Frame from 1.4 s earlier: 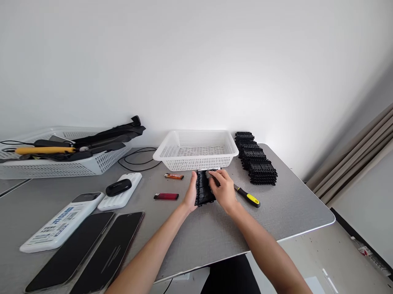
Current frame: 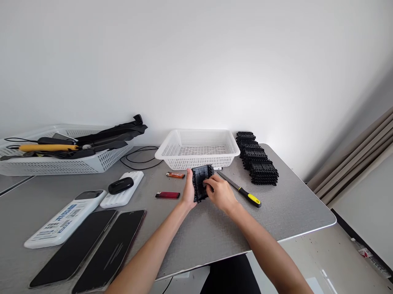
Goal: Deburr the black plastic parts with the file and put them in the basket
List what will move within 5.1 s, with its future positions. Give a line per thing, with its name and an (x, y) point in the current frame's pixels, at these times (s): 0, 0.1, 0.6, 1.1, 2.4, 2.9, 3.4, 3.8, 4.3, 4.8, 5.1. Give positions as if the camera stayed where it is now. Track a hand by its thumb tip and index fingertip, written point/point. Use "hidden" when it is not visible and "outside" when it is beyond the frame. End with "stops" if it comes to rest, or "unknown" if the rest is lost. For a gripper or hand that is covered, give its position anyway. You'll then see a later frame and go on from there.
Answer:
black plastic plate with toothed edges: (201, 181) (201, 181) (203, 183) (202, 181) (204, 184) (198, 180) (195, 180) (196, 180) (191, 178) (195, 179) (197, 180)
gray-brown sandpaper piece: (208, 185) (209, 185) (207, 184) (203, 187) (209, 185) (206, 186) (199, 192) stops
left hand: (190, 168)/(210, 168) (190, 168)/(209, 168) (192, 169)/(208, 169) (193, 170)/(205, 169) (194, 168)/(211, 171) (186, 166)/(207, 168) (181, 165)/(201, 166) (182, 165)/(203, 167) (176, 164)/(195, 163) (182, 165)/(199, 164) (184, 165)/(198, 165)
right hand: (209, 185)/(201, 184) (210, 184)/(203, 183) (210, 185)/(203, 183) (207, 187)/(200, 185) (213, 187)/(208, 186) (208, 187)/(202, 184) (204, 196)/(199, 198) (209, 197)/(204, 197) (207, 192)/(201, 190) (207, 193)/(203, 194) (205, 197)/(201, 198)

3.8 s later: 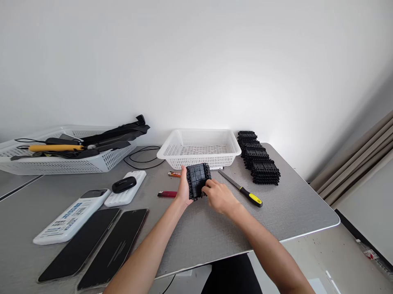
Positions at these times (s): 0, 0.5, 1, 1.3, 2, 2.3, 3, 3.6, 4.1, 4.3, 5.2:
black plastic plate with toothed edges: (198, 180) (192, 177) (197, 178) (198, 179) (196, 179) (204, 187) (202, 180) (197, 179) (205, 187) (204, 181) (205, 189)
gray-brown sandpaper piece: (204, 190) (204, 189) (205, 189) (203, 190) (201, 188) (210, 176) (200, 185) (204, 193) (211, 178) (204, 185) (208, 176)
left hand: (184, 165)/(204, 167) (177, 164)/(196, 162) (183, 164)/(200, 164) (185, 165)/(199, 164) (184, 165)/(204, 165) (196, 168)/(214, 170) (188, 166)/(209, 166) (181, 165)/(202, 163) (197, 169)/(215, 171) (192, 167)/(212, 168) (200, 169)/(215, 166)
right hand: (210, 196)/(205, 196) (209, 191)/(203, 190) (209, 192)/(205, 193) (206, 196)/(202, 197) (207, 187)/(197, 187) (212, 177)/(206, 171) (202, 188)/(193, 185) (206, 191)/(196, 193) (210, 179)/(201, 175) (206, 185)/(196, 185) (212, 179)/(204, 170)

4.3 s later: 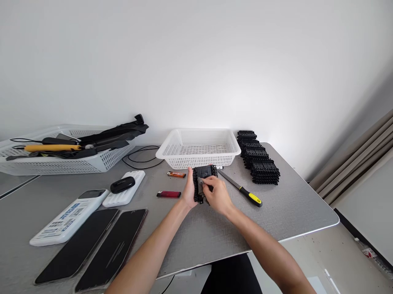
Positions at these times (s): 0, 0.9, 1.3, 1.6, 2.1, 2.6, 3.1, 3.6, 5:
black plastic plate with toothed edges: (203, 181) (205, 188) (205, 181) (197, 178) (204, 187) (195, 178) (200, 179) (200, 180) (204, 184)
gray-brown sandpaper piece: (203, 185) (207, 175) (199, 190) (198, 202) (204, 176) (204, 185) (213, 176) (218, 176) (219, 178)
left hand: (191, 167)/(211, 168) (200, 169)/(214, 166) (193, 167)/(207, 163) (182, 165)/(196, 158) (198, 167)/(211, 164) (182, 164)/(194, 159) (201, 169)/(197, 166) (202, 170)/(199, 168) (208, 173)/(205, 169)
right hand: (205, 185)/(195, 185) (211, 178)/(203, 170) (203, 191)/(194, 184) (198, 203)/(192, 204) (206, 186)/(197, 177) (206, 188)/(196, 184) (216, 177)/(208, 170) (215, 174)/(213, 172) (216, 173)/(215, 173)

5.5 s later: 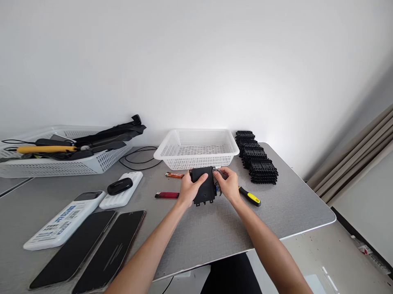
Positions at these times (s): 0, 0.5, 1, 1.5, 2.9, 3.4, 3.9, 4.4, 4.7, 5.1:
black plastic plate with toothed edges: (204, 185) (193, 179) (200, 183) (199, 182) (195, 180) (209, 189) (193, 176) (198, 166) (213, 174) (214, 190)
gray-brown sandpaper piece: (218, 180) (213, 188) (219, 171) (206, 186) (205, 184) (208, 176) (200, 199) (220, 172) (236, 166) (226, 167)
left hand: (208, 174)/(203, 169) (196, 167)/(192, 166) (201, 169)/(199, 168) (194, 166)/(197, 168) (181, 166)/(182, 163) (197, 171)/(208, 170) (178, 165)/(183, 164) (196, 169)/(190, 166) (211, 178)/(209, 167) (217, 184)/(215, 174)
right hand: (216, 172)/(215, 174) (209, 184)/(212, 187) (219, 172)/(215, 168) (208, 185)/(199, 184) (207, 186)/(198, 183) (211, 177)/(204, 171) (201, 200)/(191, 201) (219, 171)/(217, 166) (237, 166)/(234, 160) (228, 166)/(225, 161)

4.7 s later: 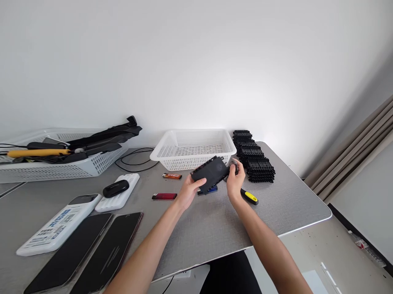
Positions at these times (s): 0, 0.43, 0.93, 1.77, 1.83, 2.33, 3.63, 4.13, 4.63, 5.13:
black plastic plate with toothed edges: (210, 174) (211, 190) (204, 183) (204, 185) (203, 184) (198, 181) (202, 175) (196, 171) (191, 170) (198, 172)
gray-brown sandpaper piece: (233, 166) (223, 166) (219, 173) (220, 180) (219, 181) (217, 192) (216, 180) (217, 174) (212, 178) (205, 187)
left hand: (208, 178)/(206, 167) (214, 183)/(212, 174) (207, 175)/(203, 169) (209, 176)/(203, 171) (207, 175)/(201, 170) (202, 173)/(195, 170) (194, 181)/(194, 188) (183, 168)/(197, 163) (177, 169)/(196, 164) (188, 173)/(203, 170)
right hand: (234, 165)/(231, 160) (225, 166)/(222, 161) (218, 170)/(213, 167) (216, 172)/(214, 170) (214, 174)/(213, 172) (212, 189)/(211, 189) (215, 169)/(210, 169) (212, 173)/(213, 169) (213, 181)/(207, 176) (205, 187)/(202, 186)

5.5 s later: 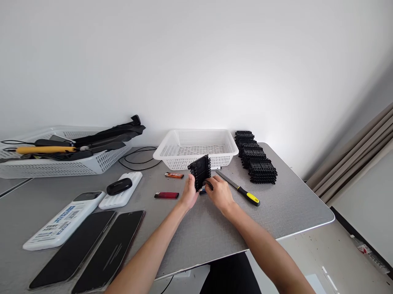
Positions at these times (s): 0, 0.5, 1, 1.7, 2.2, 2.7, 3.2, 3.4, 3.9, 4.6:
black plastic plate with toothed edges: (200, 172) (199, 172) (192, 169) (198, 174) (206, 164) (196, 160) (194, 159) (192, 159) (199, 160) (206, 164)
gray-brown sandpaper piece: (208, 185) (203, 191) (203, 197) (208, 203) stops
slim white utility knife: (214, 168) (214, 168) (214, 168) (214, 168) (211, 171) (208, 172) (205, 174) (209, 169) (229, 169) (240, 164)
left hand: (191, 173)/(206, 171) (188, 171)/(202, 168) (175, 167)/(193, 164) (188, 167)/(196, 172) (200, 173)/(198, 169) (192, 171)/(188, 167) (191, 171)/(188, 168) (189, 170)/(186, 168) (195, 172)/(193, 169) (201, 175)/(199, 171)
right hand: (207, 185)/(204, 185) (202, 191)/(195, 191) (203, 193)/(196, 197) (208, 179)/(205, 175) (221, 170)/(219, 169) (217, 175)/(211, 168) (215, 172)/(211, 172) (216, 172)/(214, 170) (230, 169)/(231, 166) (235, 165)/(234, 162)

